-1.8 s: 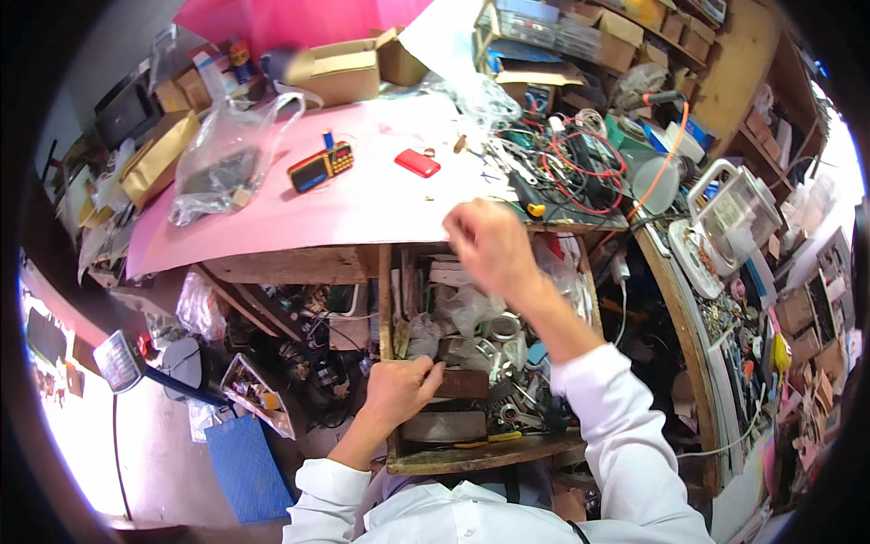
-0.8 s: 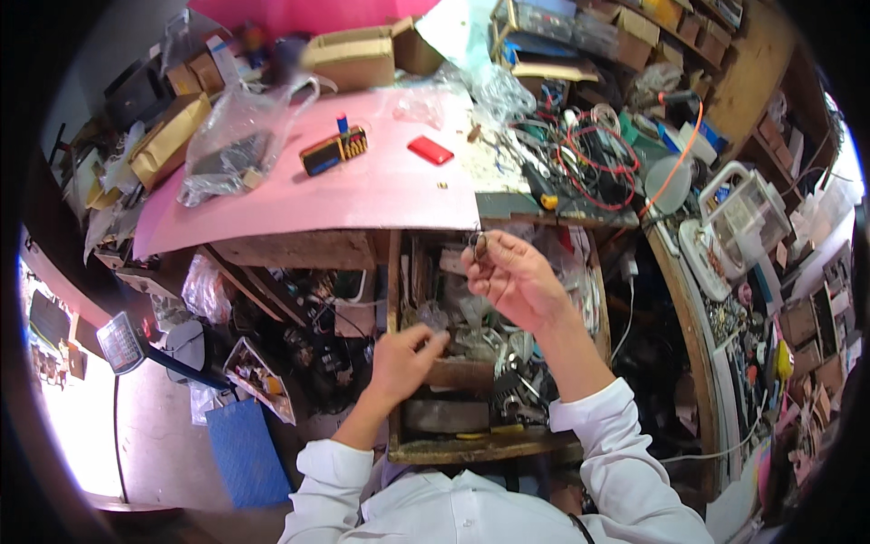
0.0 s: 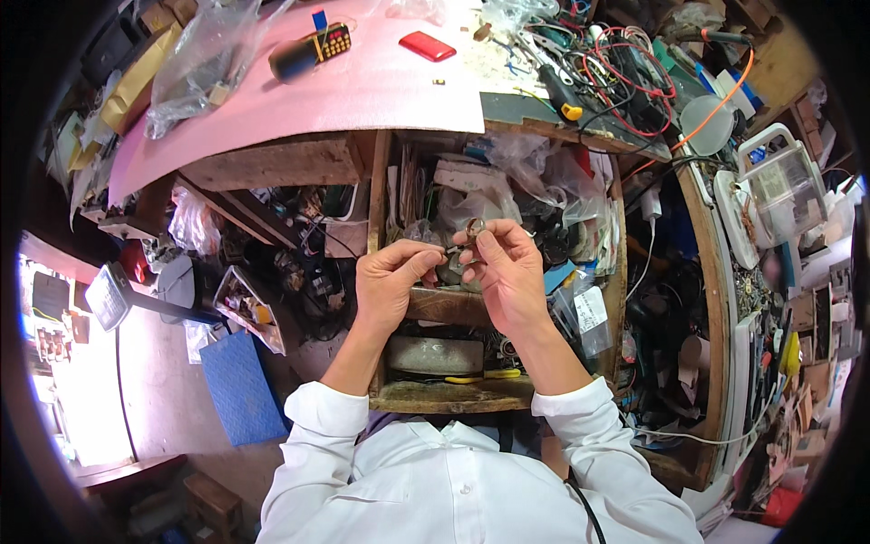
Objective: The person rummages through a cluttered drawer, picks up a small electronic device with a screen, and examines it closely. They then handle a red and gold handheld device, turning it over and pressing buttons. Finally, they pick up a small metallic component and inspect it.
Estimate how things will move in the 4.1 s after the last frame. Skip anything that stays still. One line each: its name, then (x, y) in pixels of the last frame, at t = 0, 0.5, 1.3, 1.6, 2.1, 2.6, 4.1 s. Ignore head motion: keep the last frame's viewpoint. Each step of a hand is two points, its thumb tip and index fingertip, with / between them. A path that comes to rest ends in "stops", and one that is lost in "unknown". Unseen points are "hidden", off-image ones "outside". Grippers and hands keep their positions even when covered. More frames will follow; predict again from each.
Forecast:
small coil of thin metal wire: (474, 228) (468, 241) (465, 249) (467, 266) (453, 267) (448, 268) (445, 267)
left hand: (433, 255)/(438, 251) (441, 264)/(443, 258) (439, 267)/(443, 266) (437, 264)/(439, 262) (446, 275)/(443, 264) (442, 270)/(435, 266) (439, 268)/(440, 276)
right hand: (487, 233)/(480, 232) (484, 241)/(478, 237) (482, 249)/(481, 241) (475, 252)/(471, 251) (459, 265)/(460, 271) (454, 274)/(458, 266) (453, 273)/(456, 262)

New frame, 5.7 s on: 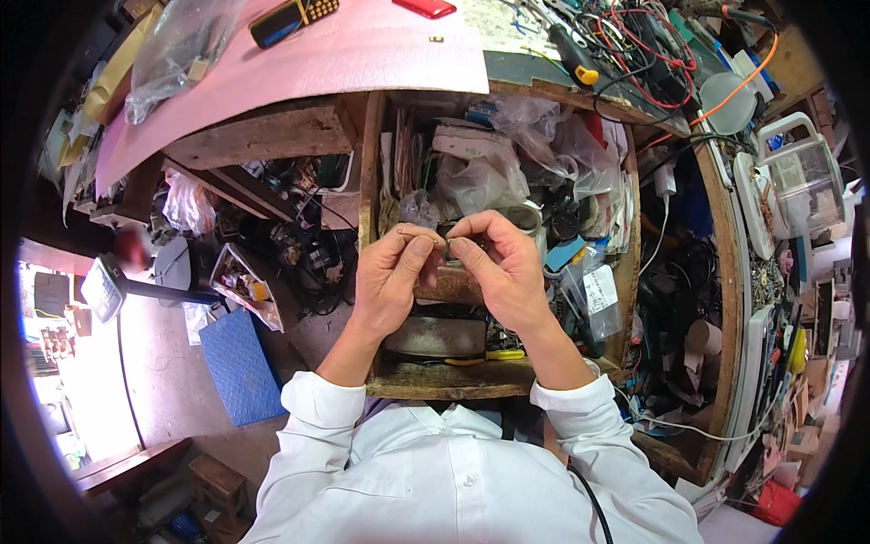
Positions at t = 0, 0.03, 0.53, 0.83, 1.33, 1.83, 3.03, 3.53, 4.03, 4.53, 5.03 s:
left hand: (427, 239)/(440, 246) (427, 239)/(440, 247) (431, 242)/(438, 255) (434, 242)/(437, 254) (448, 254)/(443, 248) (438, 256)/(435, 258) (446, 258)/(443, 253) (415, 235)/(412, 232) (430, 245)/(422, 235) (444, 251)/(444, 244) (438, 254)/(440, 246)
right hand: (455, 246)/(453, 239) (453, 247)/(453, 240) (450, 250)/(454, 241) (451, 250)/(456, 238) (457, 240)/(464, 255) (454, 242)/(460, 259) (454, 239)/(457, 258) (464, 235)/(445, 236) (457, 244)/(443, 234) (465, 239)/(459, 221) (464, 242)/(457, 227)

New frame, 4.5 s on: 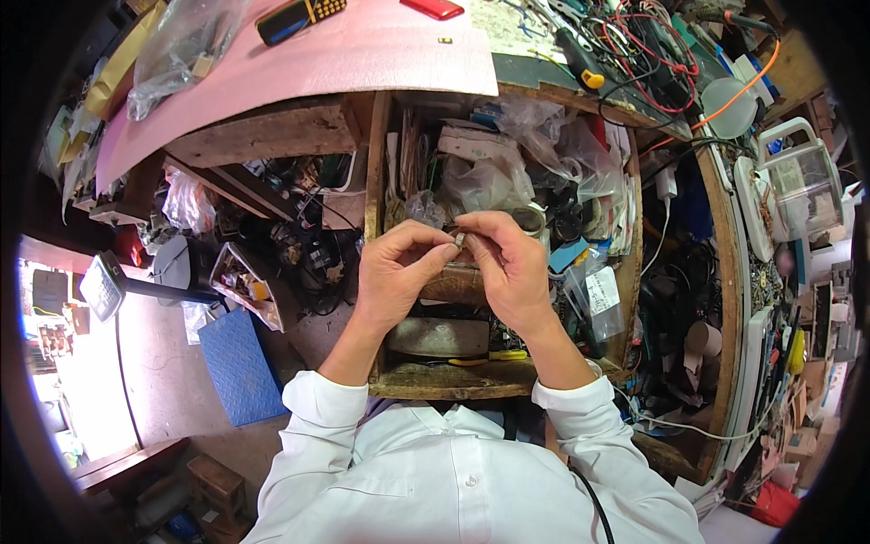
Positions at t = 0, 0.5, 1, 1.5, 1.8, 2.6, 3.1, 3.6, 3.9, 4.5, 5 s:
left hand: (449, 251)/(449, 244) (443, 255)/(446, 247) (439, 251)/(436, 241) (434, 248)/(432, 246) (439, 248)/(438, 245) (435, 245)/(434, 246) (423, 238)/(427, 238) (428, 239)/(432, 239) (436, 247)/(436, 246) (440, 252)/(436, 242) (444, 250)/(449, 232)
right hand: (470, 239)/(465, 222) (469, 243)/(463, 227) (476, 235)/(467, 227) (471, 235)/(467, 224) (469, 237)/(468, 228) (481, 228)/(477, 214) (466, 244)/(462, 238) (459, 247)/(462, 248) (473, 228)/(465, 244) (474, 224)/(463, 243) (473, 228)/(455, 241)

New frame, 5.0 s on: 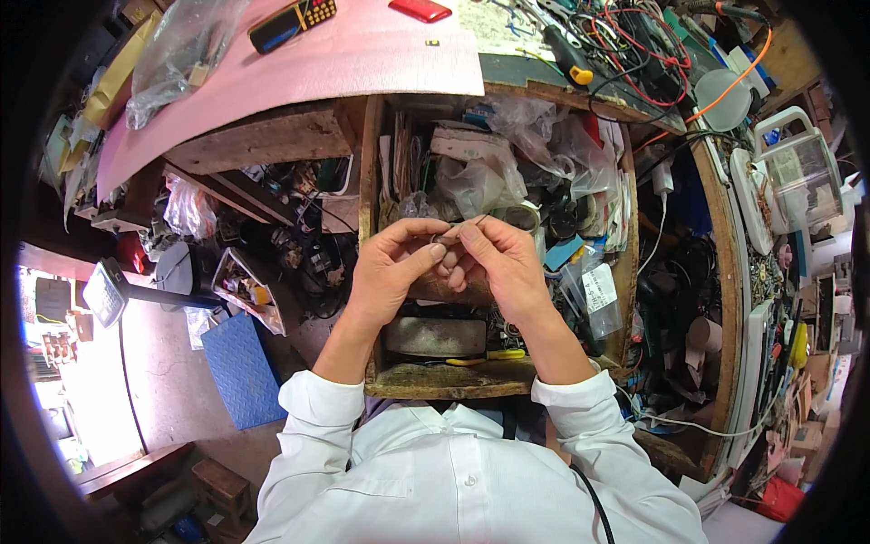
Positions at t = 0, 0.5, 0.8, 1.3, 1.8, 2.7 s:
left hand: (438, 250)/(443, 232) (437, 249)/(439, 247) (432, 241)/(439, 253) (417, 233)/(427, 247) (430, 237)/(440, 232) (438, 249)/(437, 244)
right hand: (467, 228)/(449, 241) (463, 236)/(462, 228) (457, 241)/(454, 242) (478, 225)/(476, 227) (508, 207)/(502, 209) (457, 254)/(462, 221)

